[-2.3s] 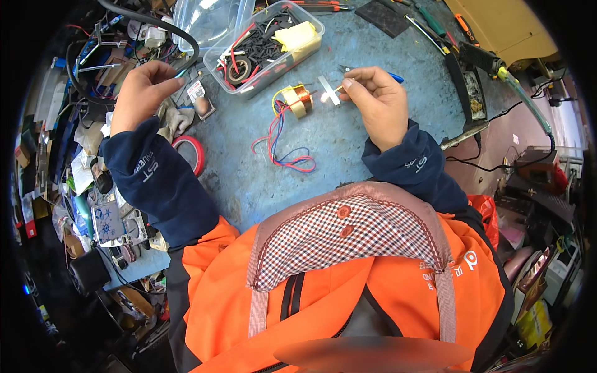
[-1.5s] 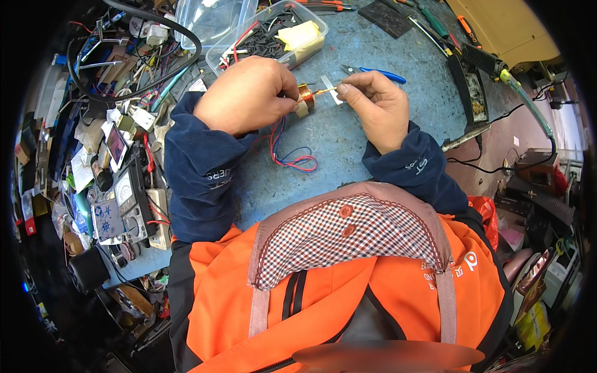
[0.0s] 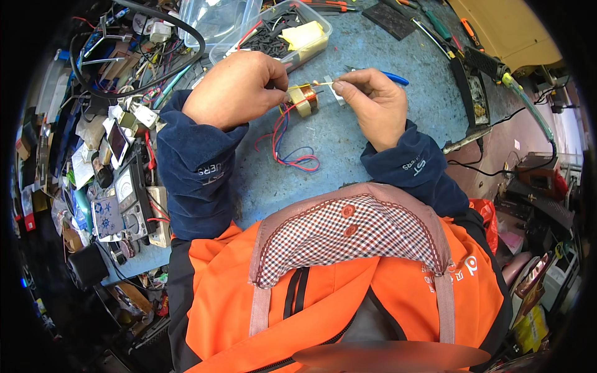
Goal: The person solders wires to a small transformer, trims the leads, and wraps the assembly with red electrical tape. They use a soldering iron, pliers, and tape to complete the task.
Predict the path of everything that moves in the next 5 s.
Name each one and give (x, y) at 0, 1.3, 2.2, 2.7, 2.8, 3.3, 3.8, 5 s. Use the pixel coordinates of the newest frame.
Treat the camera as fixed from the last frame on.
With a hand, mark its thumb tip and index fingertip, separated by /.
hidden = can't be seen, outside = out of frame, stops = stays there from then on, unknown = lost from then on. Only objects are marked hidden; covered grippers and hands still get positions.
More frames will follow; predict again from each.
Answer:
wooden matchstick: (323, 84) (359, 62) (473, 191) hidden hidden hidden hidden hidden
left hand: (280, 96)/(277, 86) (254, 76)/(248, 68) (219, 55)/(218, 47) (188, 94)/(185, 90) (180, 116)/(177, 113) (181, 123)/(179, 120) (237, 96)/(236, 86) (279, 100)/(273, 96)
right hand: (336, 86)/(338, 80) (374, 61)/(374, 61) (479, 195)/(478, 193) (419, 205)/(419, 205) (416, 211)/(417, 210) (546, 176)/(548, 177) (419, 182)/(418, 179) (321, 80)/(315, 77)

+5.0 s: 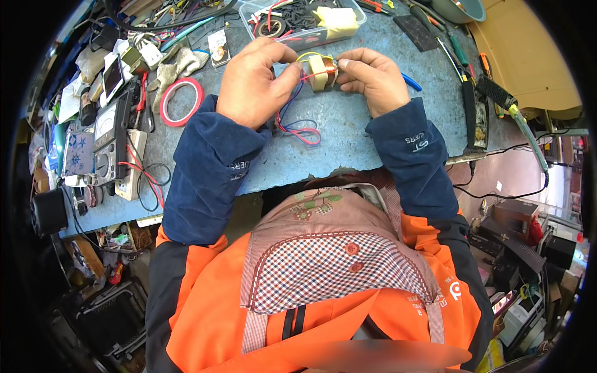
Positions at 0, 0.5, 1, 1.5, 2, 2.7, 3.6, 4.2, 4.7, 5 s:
left hand: (298, 66)/(292, 61) (302, 38)/(299, 31) (328, 54)/(337, 24) (324, 57)/(334, 23) (313, 49)/(315, 43) (314, 58)/(317, 56) (319, 58)/(319, 52) stops
right hand: (342, 61)/(335, 59) (335, 63)/(330, 60) (341, 52)/(336, 45) (337, 46)/(332, 43) (339, 48)/(332, 48) (337, 53)/(329, 53) (339, 53)/(334, 52) (311, 89)/(313, 82) (329, 84)/(327, 69) (330, 84)/(328, 64)

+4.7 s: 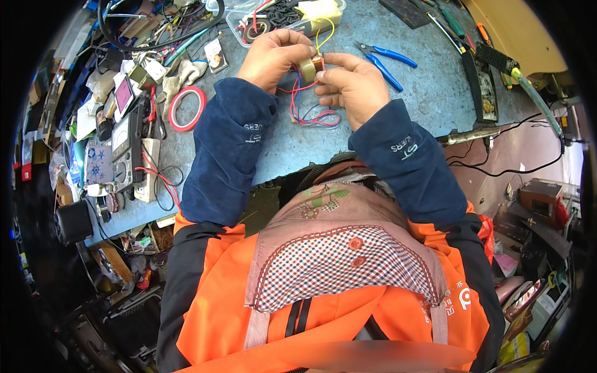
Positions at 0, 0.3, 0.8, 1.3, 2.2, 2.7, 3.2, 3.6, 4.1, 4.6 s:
left hand: (311, 50)/(312, 46) (311, 49)/(311, 45) (311, 45)/(312, 43) (319, 49)/(317, 45) (316, 54)/(317, 49) (313, 60)/(314, 56) (316, 65)/(310, 59) (316, 61)/(310, 53) (310, 56)/(310, 51) (304, 52)/(301, 46)
right hand: (320, 72)/(319, 60) (321, 73)/(318, 54) (323, 73)/(319, 52) (321, 73)/(323, 50) (335, 48)/(331, 43) (327, 53)/(326, 53) (325, 62)/(328, 61) (325, 60)/(325, 52) (324, 57)/(319, 45) (323, 57)/(315, 47)

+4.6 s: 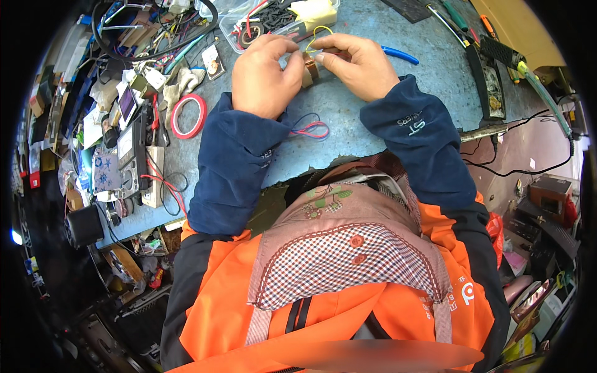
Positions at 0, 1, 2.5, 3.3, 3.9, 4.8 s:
left hand: (298, 54)/(295, 49) (308, 64)/(305, 61) (305, 69)/(304, 59) (302, 68)/(300, 57) (292, 70)/(297, 58) (266, 50)/(266, 36)
right hand: (318, 58)/(311, 48) (310, 54)/(303, 53) (313, 52)/(308, 54) (315, 48)/(311, 46) (313, 52)/(309, 44) (352, 30)/(351, 22)

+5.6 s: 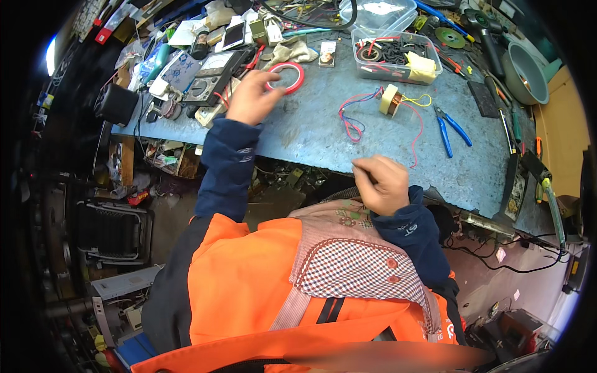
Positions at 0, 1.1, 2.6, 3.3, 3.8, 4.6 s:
roll of red tape: (285, 78) (452, 212) (456, 233) (453, 237) (448, 241) (453, 248)
left hand: (280, 88)/(275, 77) (415, 220)/(430, 218) (430, 246)/(440, 243) (423, 245)/(434, 244) (422, 257)/(432, 252) (438, 259)/(450, 238)
right hand: (358, 175)/(357, 168) (488, 206)/(480, 207) (444, 244)/(451, 235) (449, 246)/(449, 236) (459, 250)/(448, 246) (449, 264)/(443, 260)

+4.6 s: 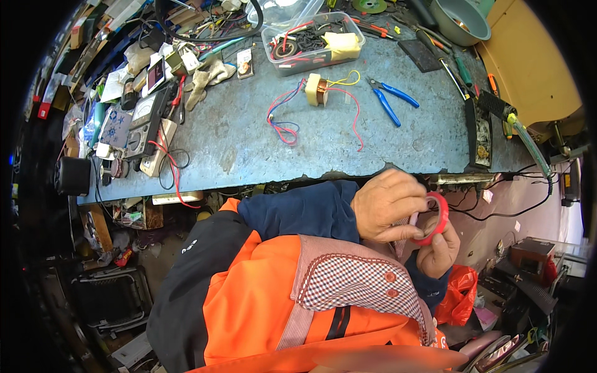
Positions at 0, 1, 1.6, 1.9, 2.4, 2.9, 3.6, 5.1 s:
roll of red tape: (430, 219) (425, 196) (429, 164) (423, 151) (410, 136) (402, 141) (396, 142) (391, 142)
left hand: (417, 236)/(423, 211) (436, 179)/(409, 176) (448, 107)/(411, 130) (446, 132)/(402, 123) (431, 110)/(396, 109) (421, 113)/(394, 117) (418, 118)/(391, 126) (410, 101)/(389, 119)
right hand: (433, 235)/(425, 232) (446, 199)/(418, 186) (447, 197)/(415, 182) (450, 186)/(430, 137) (426, 181)/(407, 127) (410, 184)/(388, 145) (405, 175)/(382, 147) (405, 163)/(382, 135)

